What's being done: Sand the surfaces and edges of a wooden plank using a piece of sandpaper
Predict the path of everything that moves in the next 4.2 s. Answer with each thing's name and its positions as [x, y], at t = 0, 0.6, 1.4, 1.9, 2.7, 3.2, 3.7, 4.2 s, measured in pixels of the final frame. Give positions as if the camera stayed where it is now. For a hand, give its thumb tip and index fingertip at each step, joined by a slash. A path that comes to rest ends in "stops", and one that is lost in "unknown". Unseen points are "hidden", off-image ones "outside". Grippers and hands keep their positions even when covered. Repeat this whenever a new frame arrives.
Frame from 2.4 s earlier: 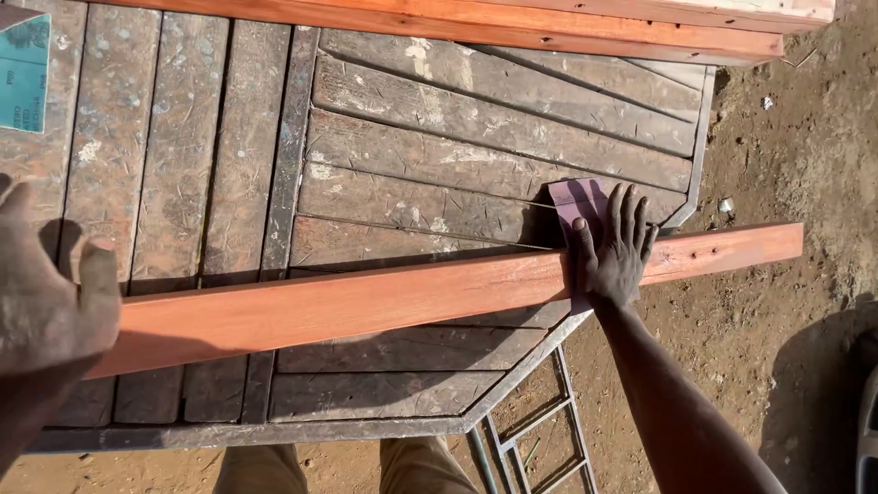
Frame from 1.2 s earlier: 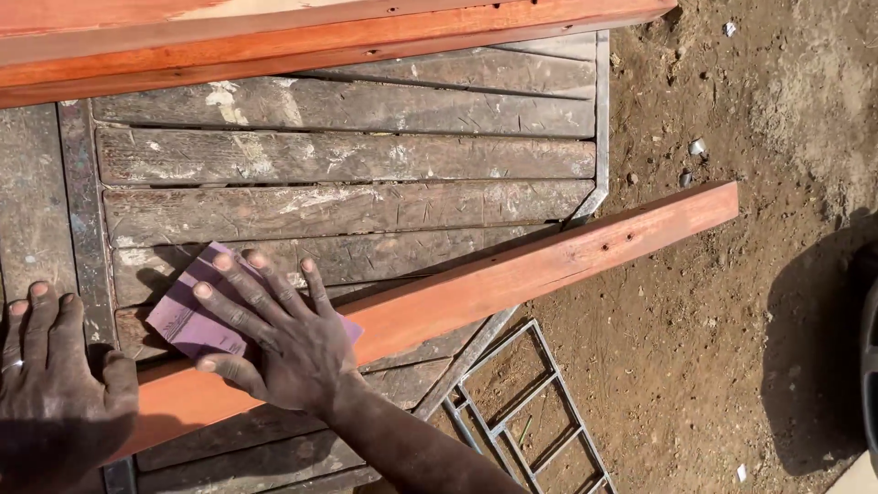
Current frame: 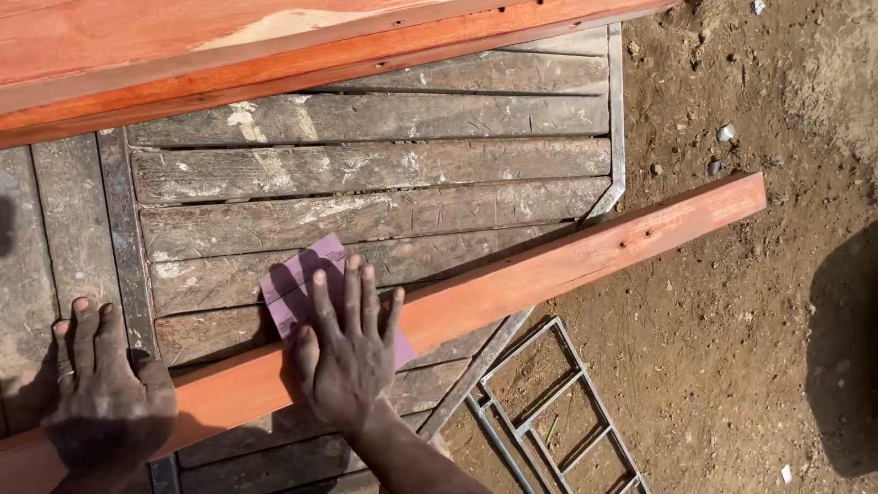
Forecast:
narrow orange wooden plank: [412, 320] [390, 343] [536, 292] [568, 271] [593, 257] [555, 267] [537, 270] [564, 262]
purple sandpaper sheet: [329, 305] [482, 271] [589, 231] [656, 238] [695, 228] [676, 237] [729, 203] [779, 187]
left hand: [131, 365]/[106, 311] [172, 351]/[133, 306] [528, 322]/[523, 247] [534, 320]/[524, 244] [527, 324]/[508, 253] [453, 279]/[452, 268] [431, 270]/[428, 275] [447, 273]/[449, 268]
right hand: [320, 330]/[330, 272] [467, 276]/[502, 232] [573, 251]/[584, 208] [642, 240]/[693, 231] [711, 221]/[671, 231] [693, 224]/[670, 226] [725, 193]/[711, 202] [774, 171]/[763, 193]

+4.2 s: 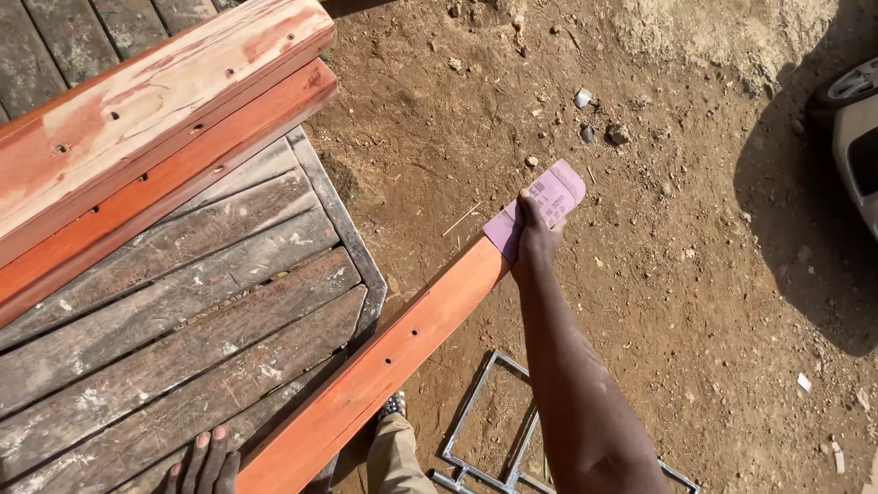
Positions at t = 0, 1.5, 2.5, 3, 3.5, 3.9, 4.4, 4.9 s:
narrow orange wooden plank: [384, 360] [367, 375] [382, 366] [328, 413] [288, 464] outside outside outside
purple sandpaper sheet: [535, 210] [467, 282] [515, 240] [418, 305] [431, 306] [310, 426] outside outside
left hand: [223, 461]/[231, 449] [225, 457]/[231, 450] [226, 467]/[233, 450] outside/[232, 445] outside/[222, 455] [230, 471]/[207, 433] [306, 444]/[283, 418] outside/[218, 458]
right hand: [515, 202]/[531, 216] [498, 255]/[479, 265] [506, 202]/[554, 181] [359, 326]/[353, 272] [362, 306]/[378, 298] [241, 482]/[251, 461] outside [468, 198]/[505, 200]

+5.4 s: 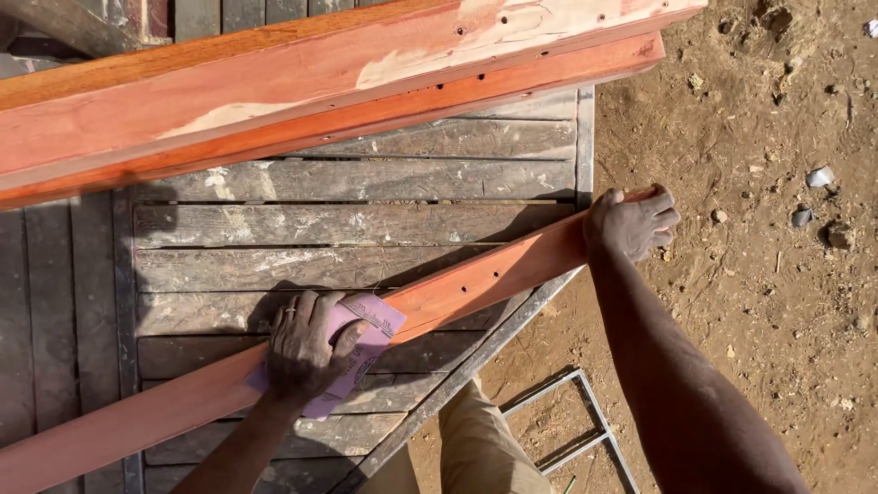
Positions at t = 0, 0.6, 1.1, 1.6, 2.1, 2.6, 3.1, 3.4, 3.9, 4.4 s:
narrow orange wooden plank: [261, 373] [358, 335] [379, 332] [398, 318] [405, 311] [433, 299] [441, 295] [455, 290] [458, 290] [463, 290]
purple sandpaper sheet: [340, 350] [314, 330] [325, 339] [337, 343] [344, 349] [367, 335] [374, 331] [394, 321] [394, 321] [402, 325]
left hand: [364, 327]/[340, 291] [329, 294]/[352, 276] [380, 300]/[382, 281] [387, 294]/[382, 293] [396, 290]/[392, 289] [420, 280]/[413, 280] [428, 277]/[421, 275] [443, 270]/[436, 268] [452, 267]/[445, 264] [450, 268]/[446, 266]
right hand: [618, 195]/[660, 193] [611, 190]/[667, 194] [611, 186]/[660, 190] [610, 182]/[648, 185] [607, 179]/[646, 183] stops

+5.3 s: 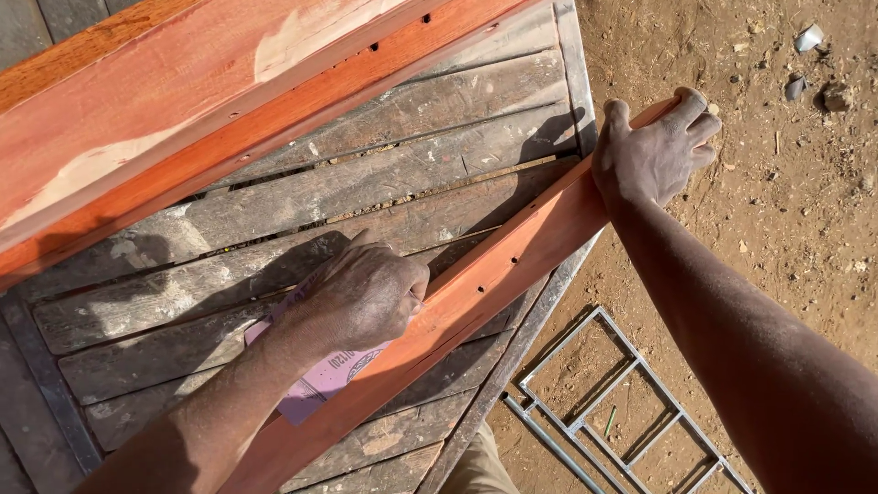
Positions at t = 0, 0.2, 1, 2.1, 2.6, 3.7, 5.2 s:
narrow orange wooden plank: [412, 343] [411, 344] [487, 280] [526, 244] [546, 228] [531, 239] [509, 255]
purple sandpaper sheet: [318, 360] [319, 357] [418, 338] [461, 309] [479, 299] [485, 299] [466, 312]
left hand: [405, 300]/[407, 310] [411, 293]/[409, 308] [463, 252]/[476, 257] [500, 229]/[509, 233] [536, 211]/[524, 220] [524, 231]/[497, 227] [502, 252]/[477, 251]
right hand: [621, 105]/[675, 99] [623, 106]/[675, 99] [620, 103]/[677, 98] [619, 100]/[685, 96] [619, 100]/[680, 93] [621, 98]/[685, 92] [633, 124]/[686, 89]

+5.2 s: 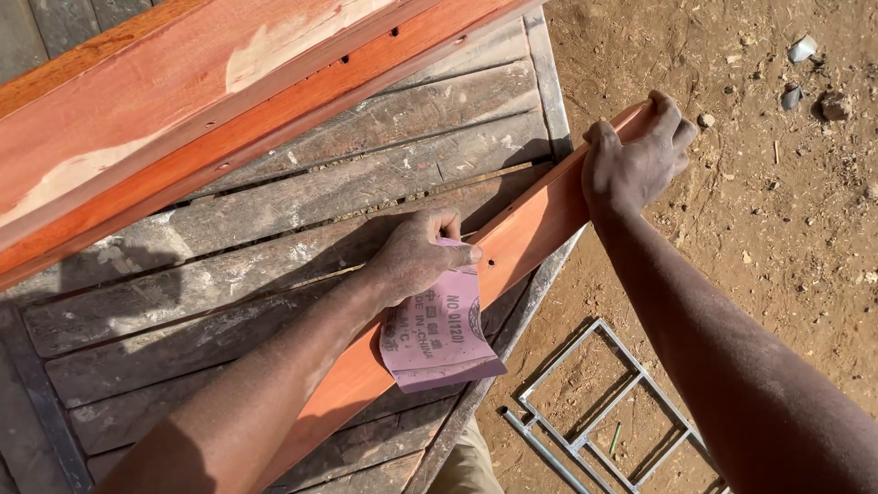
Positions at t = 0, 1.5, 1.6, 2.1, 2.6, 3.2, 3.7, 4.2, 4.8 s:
narrow orange wooden plank: [487, 263] [383, 351] [371, 365] [349, 441] [363, 386] [367, 379] [372, 379] [374, 376] [376, 366]
purple sandpaper sheet: [439, 318] [405, 465] [410, 469] [442, 492] [462, 444] [507, 382] [445, 410] [438, 423] [421, 431]
left hand: [474, 258]/[449, 258] [419, 407]/[400, 410] [423, 428]/[403, 436] [428, 452]/[428, 441] [377, 356]/[341, 351] stops
right hand: [602, 133]/[650, 98] [579, 132]/[651, 113] [511, 239]/[548, 201] [433, 468]/[420, 452] [453, 430]/[452, 420] [550, 345]/[556, 326] [464, 335]/[477, 337] [444, 335]/[459, 354] [437, 345]/[449, 371]

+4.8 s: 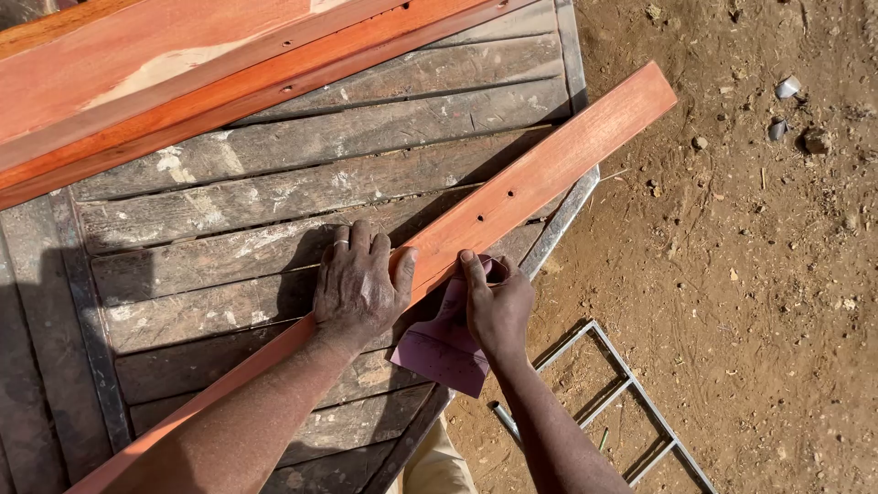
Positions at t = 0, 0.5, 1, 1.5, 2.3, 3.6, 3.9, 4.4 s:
narrow orange wooden plank: [412, 268] [416, 271] [420, 265] [421, 265] [431, 253] stops
purple sandpaper sheet: [447, 332] [493, 293] [510, 277] [546, 243] [595, 201] [603, 176] [631, 156] [595, 174]
right hand: [469, 254]/[476, 281] [513, 213]/[517, 243] [537, 194]/[541, 213] [578, 163]/[581, 181] [634, 118]/[635, 141] [664, 83]/[650, 125] [683, 59]/[692, 115] [637, 71]/[661, 113]

